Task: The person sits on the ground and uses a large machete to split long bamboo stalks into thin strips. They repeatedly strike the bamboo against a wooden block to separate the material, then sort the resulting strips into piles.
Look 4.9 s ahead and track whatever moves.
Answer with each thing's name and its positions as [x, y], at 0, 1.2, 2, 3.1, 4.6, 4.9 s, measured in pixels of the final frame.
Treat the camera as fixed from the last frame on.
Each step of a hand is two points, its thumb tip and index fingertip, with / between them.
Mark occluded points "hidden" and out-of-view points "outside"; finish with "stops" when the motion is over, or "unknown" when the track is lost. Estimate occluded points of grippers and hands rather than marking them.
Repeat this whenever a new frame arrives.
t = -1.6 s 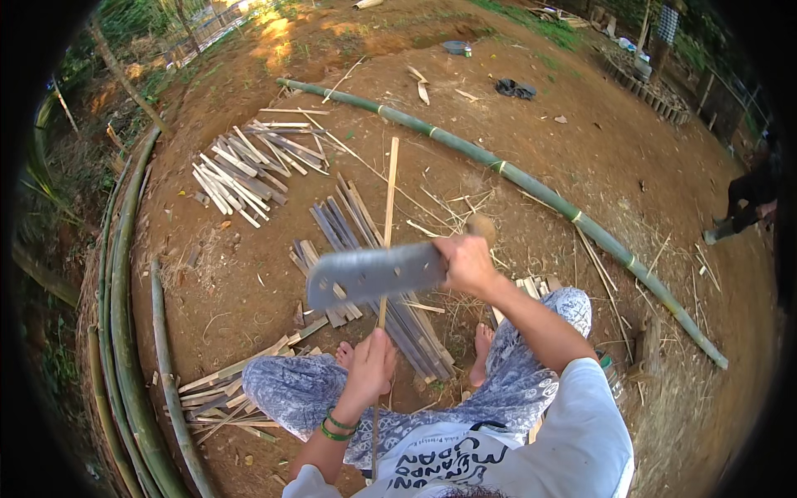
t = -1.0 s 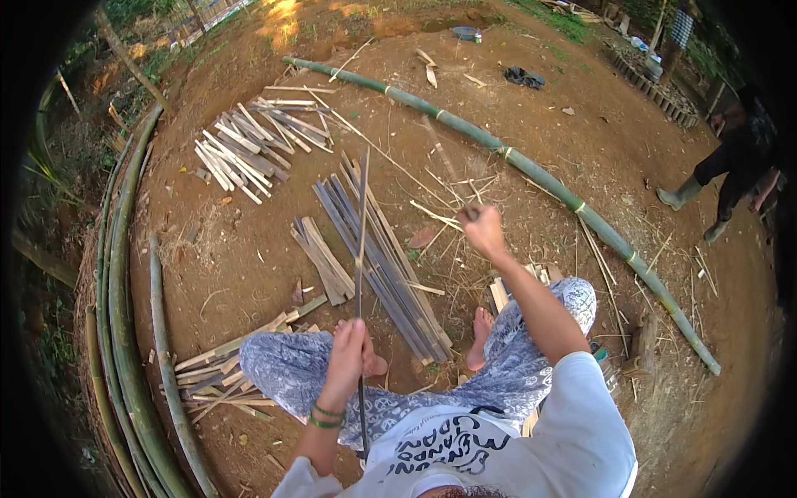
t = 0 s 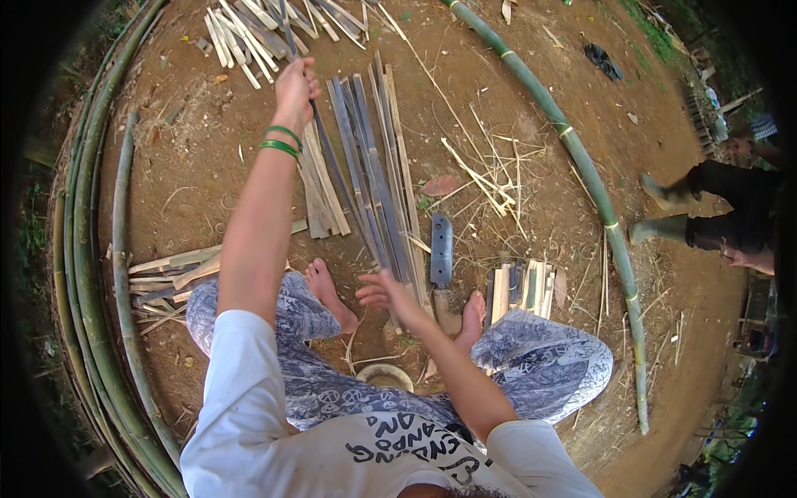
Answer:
long dark-skinned bamboo strip: [334, 162] [365, 201] hidden hidden hidden hidden
short green bamboo slat: hidden [211, 257] [211, 257] [211, 257] [314, 177] [314, 172]
left hand: [301, 60]/[313, 62] [341, 219]/[314, 194] [230, 239]/[235, 258] [236, 272]/[229, 274] [314, 219]/[306, 204] [238, 259]/[221, 263]
right hand: [377, 274]/[366, 280] [399, 290]/[407, 277] [311, 258]/[313, 246] [341, 217]/[343, 209] [329, 241]/[333, 227] [340, 227]/[341, 211]

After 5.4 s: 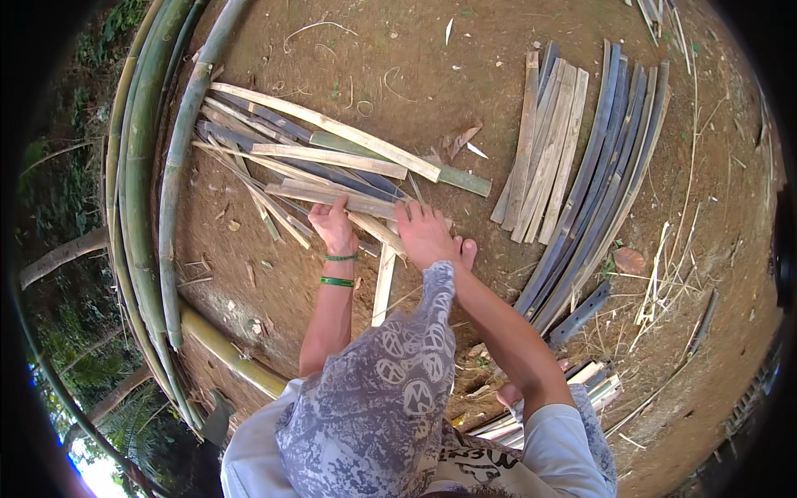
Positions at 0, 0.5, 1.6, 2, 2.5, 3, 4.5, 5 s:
bunch of short bamboo slats: [336, 197] [451, 146] [537, 146] stops
short bamboo slat with pale and green sides: [329, 158] [329, 158] [329, 158] [329, 158] [339, 166] [574, 149] [560, 159] [560, 159]
bunch of long thin bamboo strips: hidden hidden hidden [301, 170] [304, 176] [312, 175] [292, 158] [603, 194]
left hand: [343, 193]/[328, 195] [465, 187]/[466, 176] [506, 166]/[494, 139] [459, 155]/[445, 134] [344, 180]/[306, 191] [340, 187]/[310, 190] [338, 204]/[320, 207] [352, 198]/[319, 200]
right hand: [408, 228]/[402, 209] [465, 254]/[465, 239] [532, 213]/[555, 205] [475, 205]/[482, 190] [391, 193]/[390, 172] [543, 218]/[564, 211] [409, 247]/[409, 231] [532, 310]/[532, 309]

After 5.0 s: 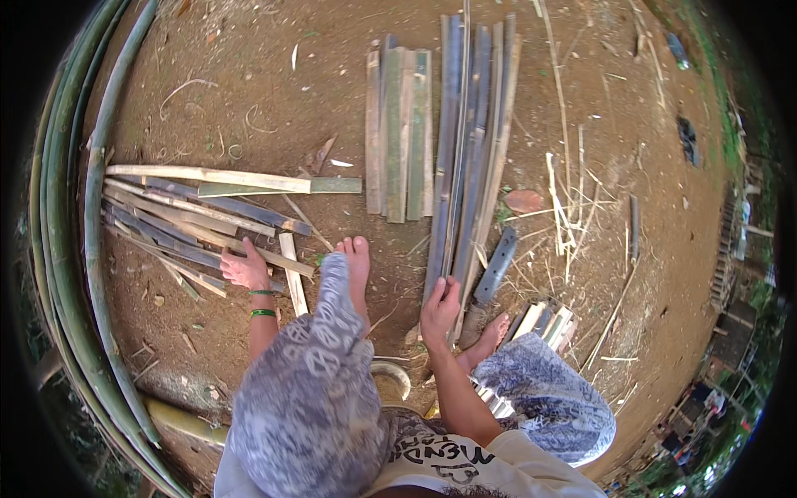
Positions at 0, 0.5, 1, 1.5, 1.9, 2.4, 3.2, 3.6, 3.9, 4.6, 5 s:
machete with perforated blade: [494, 268] [494, 268] [494, 268] [494, 268] [494, 268] [494, 268] [494, 268] [494, 268] [494, 268] [494, 268] [482, 257]
long bamboo strip with dark and pale sides: [209, 176] [209, 176] [209, 176] [209, 176] [209, 176] [209, 176] [191, 162] [182, 170] outside [644, 347] [560, 294]
bunch of long thin bamboo strips: [460, 149] [470, 195] [469, 197] [473, 175] [473, 175] [473, 175] hidden hidden hidden hidden hidden
left hand: [249, 240]/[222, 251] [147, 168]/[160, 131] [377, 413]/[390, 377] [127, 362]/[121, 339] [260, 251]/[250, 245] [272, 156]/[277, 167] [298, 159]/[288, 126] [308, 134]/[301, 123] [490, 293]/[473, 239] [484, 358]/[486, 335] [444, 344]/[447, 337]
right hand: [442, 280]/[443, 279] [439, 287]/[442, 274] [433, 290]/[433, 276] [442, 284]/[445, 273] [450, 296]/[455, 288] [450, 288]/[457, 276] [477, 283]/[487, 271] [479, 278]/[488, 266] [476, 248]/[450, 237] [553, 298]/[544, 270] [450, 305]/[467, 300]

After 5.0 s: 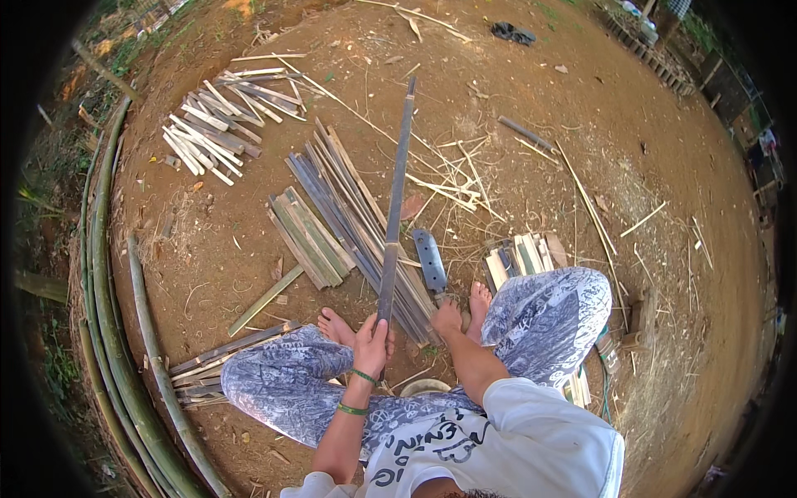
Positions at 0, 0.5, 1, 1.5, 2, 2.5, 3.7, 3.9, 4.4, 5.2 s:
machete with perforated blade: [431, 265] [430, 264] [439, 204] [366, 291] [363, 305] [373, 278] [370, 316] [384, 248] [405, 209] [431, 155]
long bamboo strip with dark and pale sides: [394, 230] [398, 249] [390, 281] [365, 280] [350, 349] [365, 315] [358, 249] [366, 256] [373, 261] [384, 279]
left hand: [384, 321]/[390, 318] [389, 328]/[392, 319] [397, 314]/[396, 288] [403, 330]/[402, 316] [401, 330]/[374, 284] [402, 351]/[381, 302] [381, 384]/[367, 349] [382, 393]/[367, 355] [371, 425]/[356, 391] [355, 459]/[342, 427]
right hand: [435, 313]/[448, 301] [429, 298]/[445, 288] [436, 244]/[450, 249] [437, 309]/[441, 294] [446, 311]/[444, 294] [462, 273]/[460, 263] [456, 290]/[447, 274] [470, 261]/[465, 247] [479, 226]/[473, 215] [496, 180]/[492, 169]

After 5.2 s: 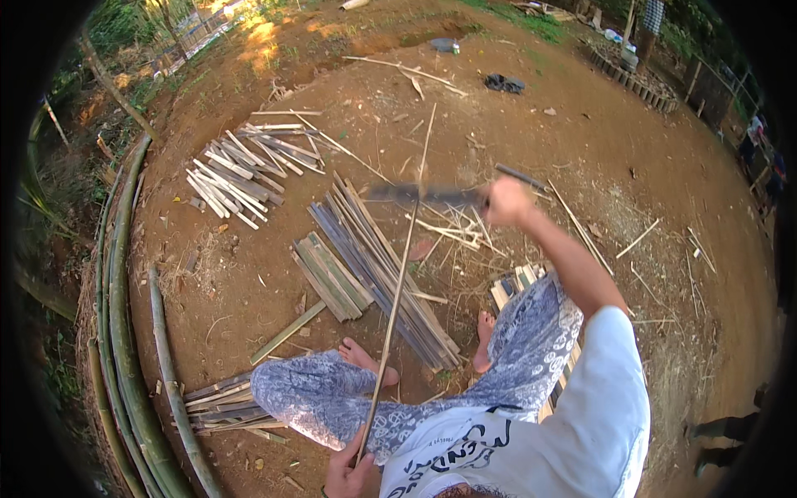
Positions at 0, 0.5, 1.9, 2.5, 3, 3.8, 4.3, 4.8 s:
machete with perforated blade: [432, 197] [467, 165] [392, 248] [370, 328] [389, 227] [382, 264] [403, 221] [450, 151]
long bamboo strip with dark and pale sides: [401, 280] [418, 303] [403, 206] [385, 203] [409, 207] [398, 217] [406, 218] [414, 223]
left hand: [376, 455]/[364, 427] [372, 485]/[369, 465] [398, 322]/[408, 319] [386, 325]/[404, 337] [390, 334]/[418, 343] [375, 363]/[403, 372] [384, 389]/[392, 392] [373, 419]/[380, 424]
right hand: [484, 211]/[481, 202] [511, 180]/[514, 179] [449, 276]/[458, 270] [438, 299]/[441, 285] [452, 267]/[453, 260] [459, 255]/[456, 249] [475, 229]/[475, 223] [493, 194]/[494, 189]

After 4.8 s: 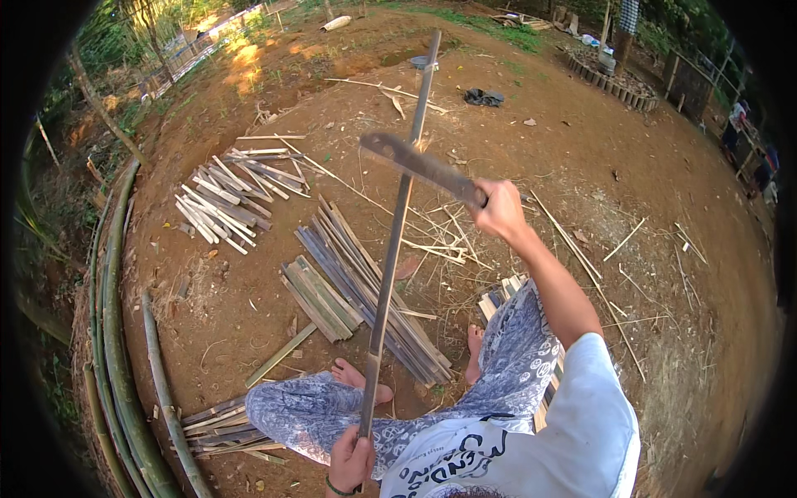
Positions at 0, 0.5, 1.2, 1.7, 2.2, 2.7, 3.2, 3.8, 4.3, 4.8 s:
machete with perforated blade: [427, 171] [442, 152] [446, 123] [455, 117] [361, 319] [365, 293] [416, 158] [370, 311] [397, 232] [431, 179]
long bamboo strip with dark and pale sides: [395, 243] [398, 243] [397, 266] [395, 264] [378, 259] [385, 257] [392, 275] [384, 267] [387, 289] [395, 284]
left hand: [365, 434]/[372, 439] [363, 450]/[368, 440] [366, 431]/[359, 432] [376, 359]/[363, 328] [388, 334]/[391, 319] [387, 352]/[371, 319] [379, 414]/[366, 378] [380, 400]/[368, 367] [381, 424]/[367, 392] [372, 439]/[359, 410]
right hand: [471, 210]/[471, 205] [482, 191]/[479, 188] [425, 176]/[428, 182] [418, 176]/[419, 181] [414, 308]/[423, 300] [426, 282]/[431, 274] [463, 205]/[456, 197] [444, 281]/[441, 274] [465, 242]/[461, 234] [489, 205]/[479, 196]

